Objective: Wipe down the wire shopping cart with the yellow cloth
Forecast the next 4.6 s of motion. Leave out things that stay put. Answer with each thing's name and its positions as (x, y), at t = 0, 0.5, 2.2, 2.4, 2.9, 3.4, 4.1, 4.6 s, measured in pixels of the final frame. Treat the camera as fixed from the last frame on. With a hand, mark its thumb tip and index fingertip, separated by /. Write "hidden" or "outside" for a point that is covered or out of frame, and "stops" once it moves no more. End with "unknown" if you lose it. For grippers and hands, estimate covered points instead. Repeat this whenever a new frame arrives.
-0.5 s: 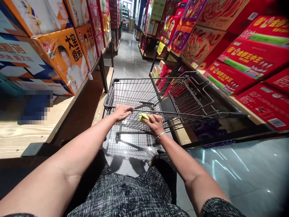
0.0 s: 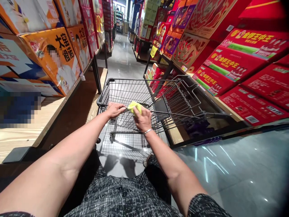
black wire shopping cart: (146, 104) (142, 103) (139, 105) (136, 105) (135, 105) (134, 104) (133, 105) (131, 105)
yellow cloth: (135, 107) (165, 111) (131, 131) (147, 126) (140, 130) (168, 129) (149, 111) (199, 119)
left hand: (126, 108)/(126, 110) (118, 104)/(116, 107) (130, 109)/(127, 113) (127, 107)/(124, 112) (137, 113)/(137, 113) (135, 111)/(134, 112) (134, 110)/(132, 115) (139, 113)/(137, 115)
right hand: (137, 116)/(136, 108) (165, 120)/(162, 110) (130, 136)/(129, 137) (147, 134)/(145, 133) (140, 138)/(137, 137) (167, 135)/(165, 135) (150, 115)/(147, 114) (205, 125)/(193, 117)

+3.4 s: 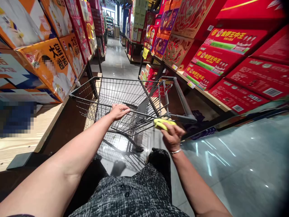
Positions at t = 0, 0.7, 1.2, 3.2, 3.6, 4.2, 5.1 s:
black wire shopping cart: (129, 104) (128, 105) (127, 105) (120, 99) (120, 98) (120, 97) (124, 98)
yellow cloth: (163, 124) (143, 109) (188, 111) (127, 103) (168, 92) (122, 109) (149, 110)
left hand: (131, 110)/(130, 112) (130, 109)/(128, 114) (134, 112)/(133, 114) (121, 107)/(116, 96) (117, 106)/(114, 96) (117, 104)/(115, 95) (112, 104)/(112, 94)
right hand: (162, 129)/(160, 130) (145, 113)/(142, 112) (194, 116)/(183, 111) (133, 101)/(129, 100) (164, 94)/(166, 92) (125, 112)/(126, 111) (144, 123)/(146, 106)

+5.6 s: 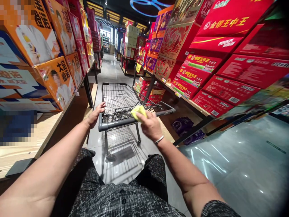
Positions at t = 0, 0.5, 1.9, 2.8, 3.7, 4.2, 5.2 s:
black wire shopping cart: (121, 105) (122, 106) (116, 106) (130, 108) (135, 115) (132, 120) (127, 124)
yellow cloth: (138, 112) (161, 107) (143, 110) (120, 108) (122, 110) (114, 108) (110, 122)
right hand: (144, 122)/(136, 114) (161, 116)/(158, 110) (141, 109)/(141, 109) (119, 109)/(119, 105) (122, 118)/(121, 111) (115, 115)/(115, 104) (113, 123)/(110, 125)

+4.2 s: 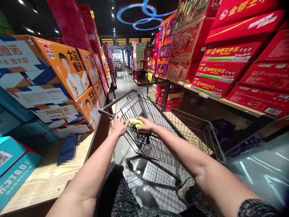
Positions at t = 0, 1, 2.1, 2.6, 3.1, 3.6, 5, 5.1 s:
black wire shopping cart: (156, 134) (151, 138) (151, 133) (152, 131) (152, 133) (152, 133) (152, 136) (152, 136)
yellow cloth: (136, 123) (132, 136) (142, 120) (146, 124) (152, 104) (151, 137) (160, 128) (160, 115)
left hand: (129, 120)/(126, 123) (122, 113)/(118, 109) (125, 117)/(121, 112) (127, 118)/(126, 112) (128, 118)/(127, 113) (128, 117)/(127, 114) (128, 113)/(128, 112) (128, 113)/(128, 112)
right hand: (138, 130)/(136, 119) (136, 137)/(133, 138) (145, 119)/(142, 119) (151, 125)/(147, 122) (153, 106)/(150, 104) (153, 142)/(151, 137) (163, 129)/(161, 129) (162, 119)/(160, 117)

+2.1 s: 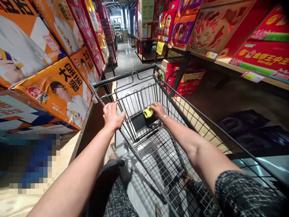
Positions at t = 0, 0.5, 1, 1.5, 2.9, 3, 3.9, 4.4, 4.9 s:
yellow cloth: (148, 112) (153, 116) (164, 89) (158, 132) (171, 124) (174, 107) (160, 130) (148, 150) (170, 152)
left hand: (124, 111)/(118, 103) (127, 113)/(125, 103) (128, 112)/(127, 105) (129, 111)/(126, 105) (128, 106)/(128, 102) (129, 106)/(128, 102) (129, 106)/(129, 105) stops
right hand: (152, 111)/(148, 111) (160, 119)/(154, 114) (166, 93)/(161, 89) (160, 139)/(157, 131) (176, 125)/(172, 124) (178, 113)/(173, 109) unknown

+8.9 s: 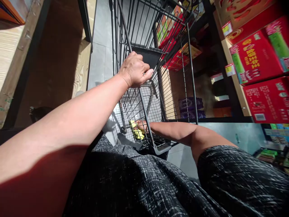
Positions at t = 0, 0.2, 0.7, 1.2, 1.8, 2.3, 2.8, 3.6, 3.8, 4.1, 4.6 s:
black wire shopping cart: (150, 81) (148, 82) (147, 79) (147, 81) (149, 82) (157, 86) (161, 88) (179, 90) (182, 91) (184, 91) (191, 88)
yellow cloth: (137, 130) (141, 125) hidden hidden (148, 138) (178, 125) (204, 112) (168, 80) (172, 81) (175, 82) (138, 128)
left hand: (153, 71)/(145, 77) (151, 68)/(142, 73) (148, 64)/(141, 72) (147, 63)/(140, 69) (147, 67)/(138, 73) (151, 77)/(141, 82) (176, 106)/(170, 97) (124, 71)/(123, 49) (126, 83)/(127, 62) (129, 99)/(135, 74) (152, 138)/(145, 119)
right hand: (134, 124)/(133, 122) (138, 121)/(137, 117) unknown

